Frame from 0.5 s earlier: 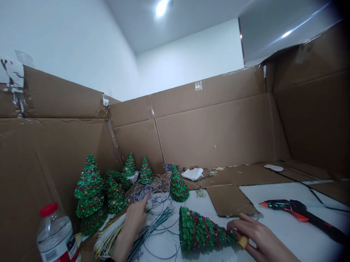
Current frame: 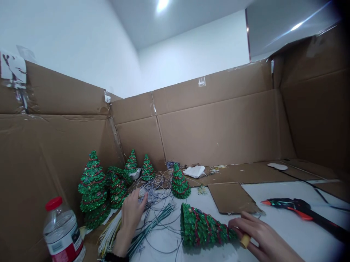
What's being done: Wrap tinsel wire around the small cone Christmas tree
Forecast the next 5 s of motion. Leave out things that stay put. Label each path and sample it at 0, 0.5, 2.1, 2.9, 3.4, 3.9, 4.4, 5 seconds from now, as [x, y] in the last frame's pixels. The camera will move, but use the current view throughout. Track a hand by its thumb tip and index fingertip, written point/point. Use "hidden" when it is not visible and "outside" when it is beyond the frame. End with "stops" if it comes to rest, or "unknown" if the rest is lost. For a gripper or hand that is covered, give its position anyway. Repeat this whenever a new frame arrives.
wooden-handled awl: [244, 239] [234, 217] hidden [270, 172] hidden hidden [322, 195] [313, 203]
thick tied bundle of gold and silver wires: [114, 227] [111, 166] [184, 228] hidden hidden hidden hidden hidden
small bunch of gold and silver wires: hidden hidden hidden hidden outside hidden [270, 165] hidden
left hand: [145, 193]/[142, 193] [123, 157]/[122, 153] [223, 169]/[222, 169] [225, 170]/[222, 187] [234, 198]/[222, 214] [217, 181]/[217, 187] [216, 178]/[221, 190] [212, 167]/[225, 185]
right hand: [240, 235]/[230, 234] [216, 208]/[212, 206] [218, 161]/[218, 146] [225, 169]/[224, 173] unknown

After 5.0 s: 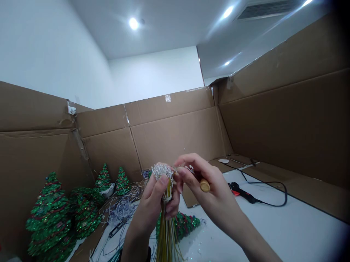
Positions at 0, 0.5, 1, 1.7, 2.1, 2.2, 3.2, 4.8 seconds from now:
wooden-handled awl: [203, 183] [209, 201] [218, 224] [216, 178] [236, 166] [221, 167] hidden hidden
thick tied bundle of gold and silver wires: [166, 222] [160, 216] [162, 202] [166, 201] [170, 203] [170, 203] [159, 215] [151, 215]
small bunch of gold and silver wires: hidden hidden hidden [205, 168] [202, 158] [200, 157] [276, 160] hidden
left hand: [166, 172]/[175, 184] [155, 166]/[162, 170] [170, 175]/[164, 181] [178, 179]/[174, 186] [181, 180]/[178, 188] [180, 177]/[177, 186] [180, 181]/[177, 187] [169, 175]/[163, 188]

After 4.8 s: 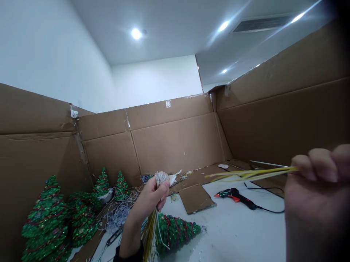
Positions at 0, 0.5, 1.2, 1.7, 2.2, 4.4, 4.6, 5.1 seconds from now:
wooden-handled awl: hidden [218, 171] [204, 180] [195, 189] [195, 193] hidden [234, 176] [200, 193]
thick tied bundle of gold and silver wires: [153, 220] [169, 225] [166, 219] [169, 219] [168, 221] [175, 223] stops
small bunch of gold and silver wires: hidden [197, 169] [194, 173] [188, 179] [185, 181] hidden [228, 181] [191, 181]
left hand: [170, 180]/[164, 192] [179, 181]/[178, 190] [162, 172]/[167, 175] [165, 174]/[169, 175] [166, 175]/[170, 179] [179, 179]/[182, 183] [171, 176]/[175, 184] [172, 178]/[176, 180]

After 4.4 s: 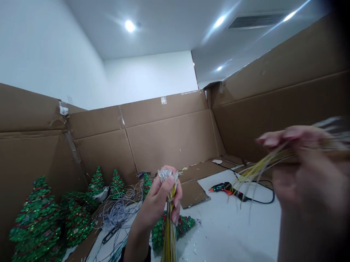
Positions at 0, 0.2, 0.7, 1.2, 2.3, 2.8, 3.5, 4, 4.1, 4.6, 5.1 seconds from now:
wooden-handled awl: hidden [227, 171] [194, 189] [201, 186] [227, 152] [237, 153] [236, 157] [235, 159] [193, 178] [161, 213] [165, 198]
thick tied bundle of gold and silver wires: [170, 220] [169, 218] [167, 220] [166, 221] [181, 222] [187, 223] [180, 225] [166, 210] [162, 211] [144, 223] [134, 225]
small bunch of gold and silver wires: hidden [221, 176] [185, 177] [191, 176] [206, 168] [211, 169] [258, 167] [217, 176] [186, 170] [153, 206] [159, 190]
left hand: [173, 175]/[176, 180] [165, 173]/[169, 181] [167, 175]/[171, 177] [165, 176]/[172, 183] [196, 184]/[192, 192] [199, 186]/[197, 204] [200, 192]/[196, 206] [142, 165]/[147, 173] [134, 166]/[140, 175] [135, 173]/[145, 177] [146, 180]/[151, 179]

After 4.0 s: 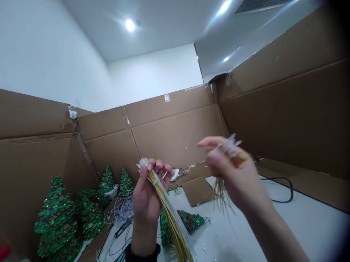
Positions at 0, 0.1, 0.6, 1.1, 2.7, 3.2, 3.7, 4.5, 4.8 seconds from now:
wooden-handled awl: [242, 156] [197, 176] [166, 211] [170, 196] [161, 212] [188, 178] [205, 164] [196, 156] [213, 155]
thick tied bundle of gold and silver wires: [168, 210] [162, 212] [141, 224] [130, 227] [142, 224] [108, 219] [119, 232] stops
small bunch of gold and silver wires: [223, 175] [190, 169] [159, 205] [163, 188] [153, 208] [183, 175] [199, 183] [190, 155] [185, 162]
left hand: [146, 164]/[151, 172] [137, 165]/[144, 174] [138, 172]/[148, 176] [149, 179]/[155, 178] [126, 169]/[131, 178] [121, 183]/[115, 189] unknown
right hand: [211, 148]/[203, 151] [172, 172]/[178, 176] [145, 214]/[150, 220] [142, 201]/[141, 195] [142, 217]/[157, 223] [171, 179]/[173, 186] [187, 157]/[181, 158] [183, 150]/[180, 145] [197, 145]/[194, 128]

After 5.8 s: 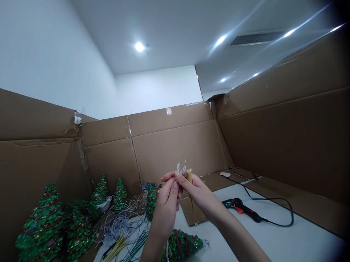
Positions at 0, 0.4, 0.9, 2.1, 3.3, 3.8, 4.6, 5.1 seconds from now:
wooden-handled awl: [189, 176] [201, 170] [241, 162] [202, 175] outside [166, 210] [203, 185] [215, 228]
small bunch of gold and silver wires: [180, 177] [184, 181] [210, 183] [199, 203] [208, 249] outside stops
a few gold and silver wire strands: hidden hidden hidden hidden [134, 174] [143, 177] [169, 181] [83, 190]
left hand: [180, 178]/[186, 182] [184, 184]/[190, 191] [196, 191]/[202, 206] [193, 193]/[193, 193] [137, 176]/[137, 180] [142, 179]/[144, 185] [165, 183]/[170, 194] [83, 187]/[86, 189]
right hand: [176, 169]/[167, 175] [188, 163]/[184, 178] [233, 145]/[228, 162] [187, 168]/[182, 185] outside [155, 221]/[144, 218] [181, 176]/[182, 185] [188, 206]/[176, 222]

